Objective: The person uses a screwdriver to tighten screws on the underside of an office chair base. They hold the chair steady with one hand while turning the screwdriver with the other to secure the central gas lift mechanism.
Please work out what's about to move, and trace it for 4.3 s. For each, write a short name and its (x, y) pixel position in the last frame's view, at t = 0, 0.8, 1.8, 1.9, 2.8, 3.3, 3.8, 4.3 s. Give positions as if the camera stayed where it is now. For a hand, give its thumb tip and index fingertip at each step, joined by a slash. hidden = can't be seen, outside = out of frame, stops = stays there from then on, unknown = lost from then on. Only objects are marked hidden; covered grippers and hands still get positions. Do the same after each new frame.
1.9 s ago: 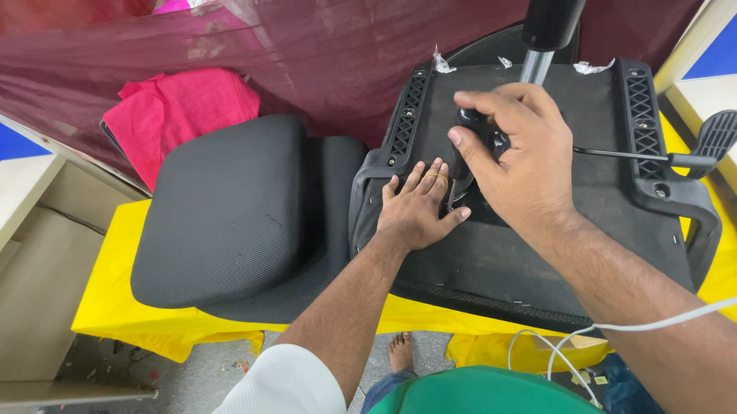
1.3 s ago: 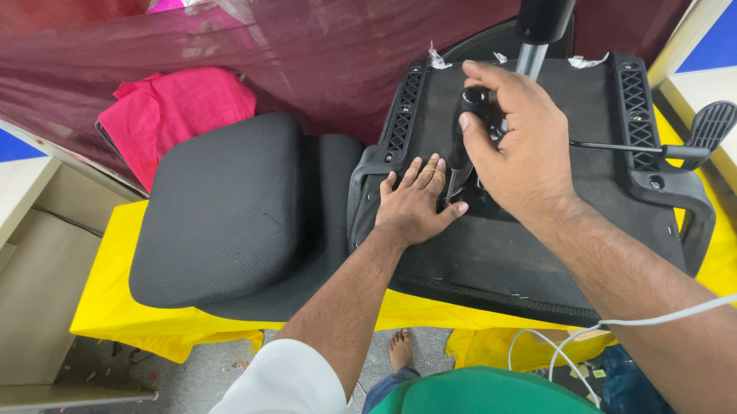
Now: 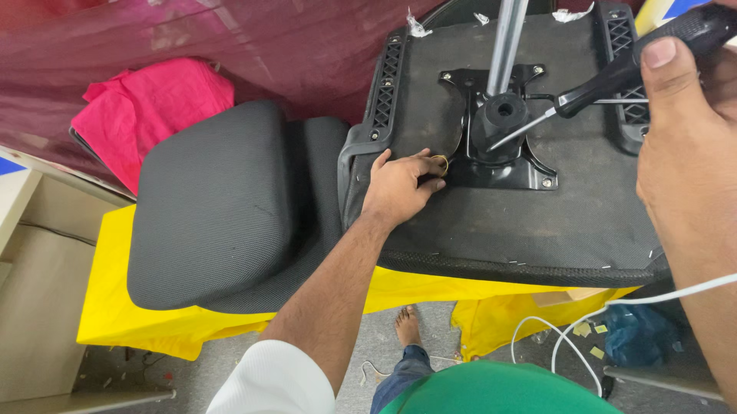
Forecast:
black-handled screwdriver: (616, 77) (606, 91) (658, 146) (657, 146) (622, 143) (610, 148) (609, 144) (598, 144)
left hand: (440, 185)/(444, 174) (442, 169)/(436, 159) (425, 165)/(422, 157) (426, 164)/(423, 158) (423, 168)/(428, 153) (445, 184)/(444, 158) (454, 192)/(445, 156) (454, 188)/(446, 152)
right hand: (658, 53)/(672, 29) (642, 83)/(675, 39) (702, 134)/(732, 101) (691, 139)/(728, 107) (635, 137)/(646, 120) (622, 142)/(639, 118) (625, 154)/(667, 106) (615, 134)/(647, 96)

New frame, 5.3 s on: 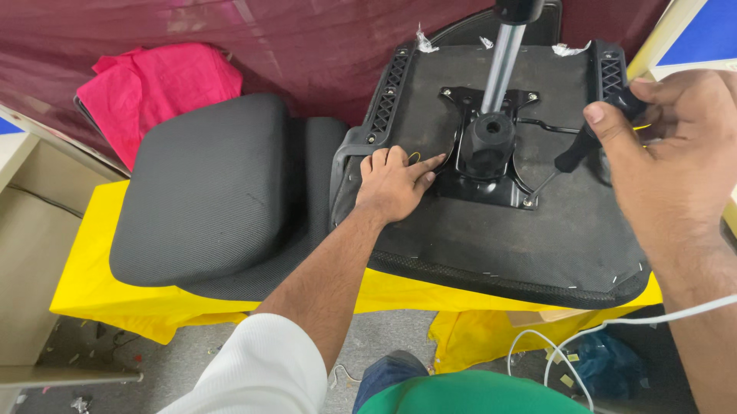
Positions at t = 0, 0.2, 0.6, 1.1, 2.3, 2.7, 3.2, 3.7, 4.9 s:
right hand: (597, 121)/(643, 105) (614, 125)/(651, 104) (610, 126)/(650, 102) (623, 127)/(653, 92) (630, 122)/(666, 81) (615, 126)/(646, 105) (614, 121)/(636, 107) (621, 128)/(638, 110) (625, 125)/(645, 100)

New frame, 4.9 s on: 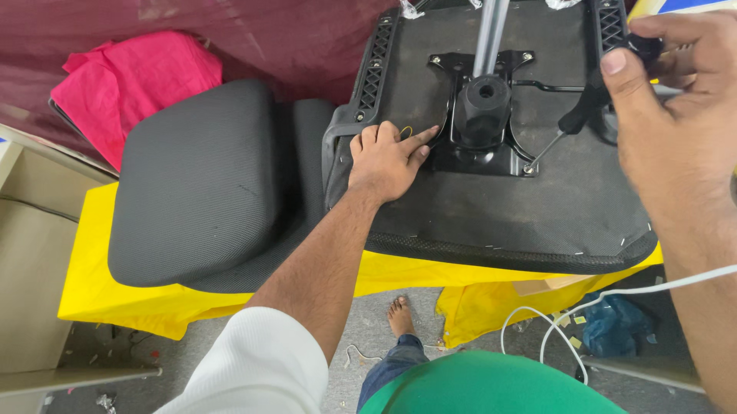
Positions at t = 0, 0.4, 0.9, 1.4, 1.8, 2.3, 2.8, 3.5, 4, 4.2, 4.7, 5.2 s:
right hand: (621, 79)/(641, 49) (632, 77)/(643, 53) (625, 71)/(635, 43) (629, 74)/(638, 47) (626, 72)/(634, 42) (637, 66)/(661, 23) (638, 68)/(664, 22) (607, 70)/(627, 46) (602, 73)/(623, 52) (618, 74)/(641, 34) (620, 59)/(651, 12) (627, 63)/(654, 12)

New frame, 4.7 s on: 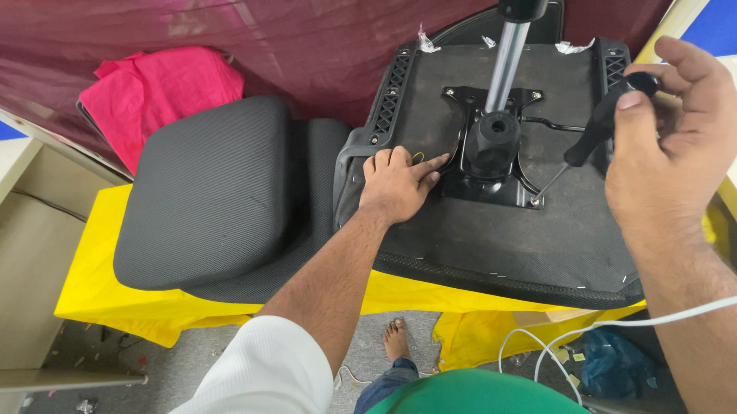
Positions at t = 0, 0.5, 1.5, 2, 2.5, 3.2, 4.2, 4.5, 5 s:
black-handled screwdriver: (593, 133) (594, 133) (601, 133) (593, 134) (584, 135) (584, 135) (561, 138) (569, 129) (580, 134)
right hand: (630, 102)/(659, 63) (636, 106)/(661, 62) (639, 106)/(670, 61) (625, 110)/(653, 74) (606, 109)/(633, 79) (619, 106)/(625, 77) (576, 102)/(598, 88) (598, 101)/(613, 82) (622, 106)/(626, 77)

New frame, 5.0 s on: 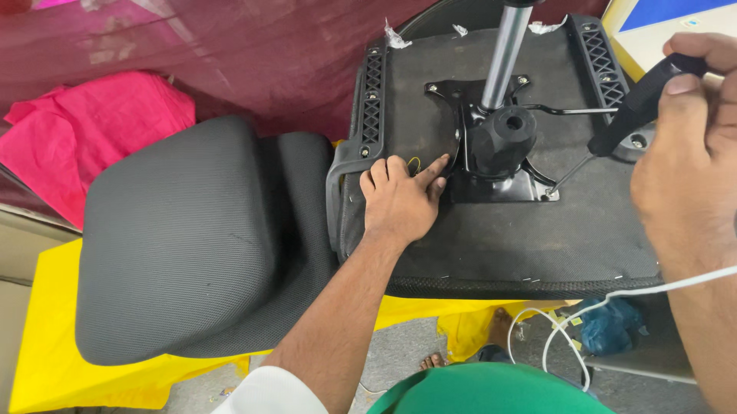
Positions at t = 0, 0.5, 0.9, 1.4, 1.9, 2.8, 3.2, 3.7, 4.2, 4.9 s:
right hand: (673, 86)/(675, 55) (675, 95)/(670, 69) (679, 96)/(673, 80) (681, 89)/(677, 70) (683, 86)/(689, 60) (662, 86)/(700, 56) (655, 78)/(692, 58) (645, 80)/(679, 58) (649, 83)/(686, 55) (655, 75)/(668, 46)

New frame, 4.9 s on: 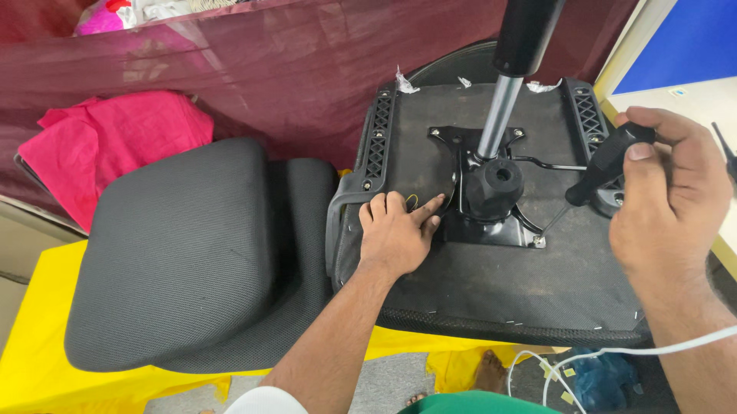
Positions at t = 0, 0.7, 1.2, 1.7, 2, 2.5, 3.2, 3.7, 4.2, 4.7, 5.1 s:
black-handled screwdriver: (597, 171) (599, 177) (599, 180) (602, 178) (608, 172) (609, 171) (601, 176) (601, 174) (606, 171) (608, 173) (612, 176)
right hand: (627, 145)/(637, 122) (625, 151)/(645, 131) (617, 148)/(642, 128) (621, 145)/(654, 117) (651, 144)/(661, 109) (655, 147)/(657, 111) (635, 144)/(648, 123) (637, 148)/(643, 120) (640, 147)/(648, 120) (640, 146)/(649, 118) (651, 154)/(670, 111)

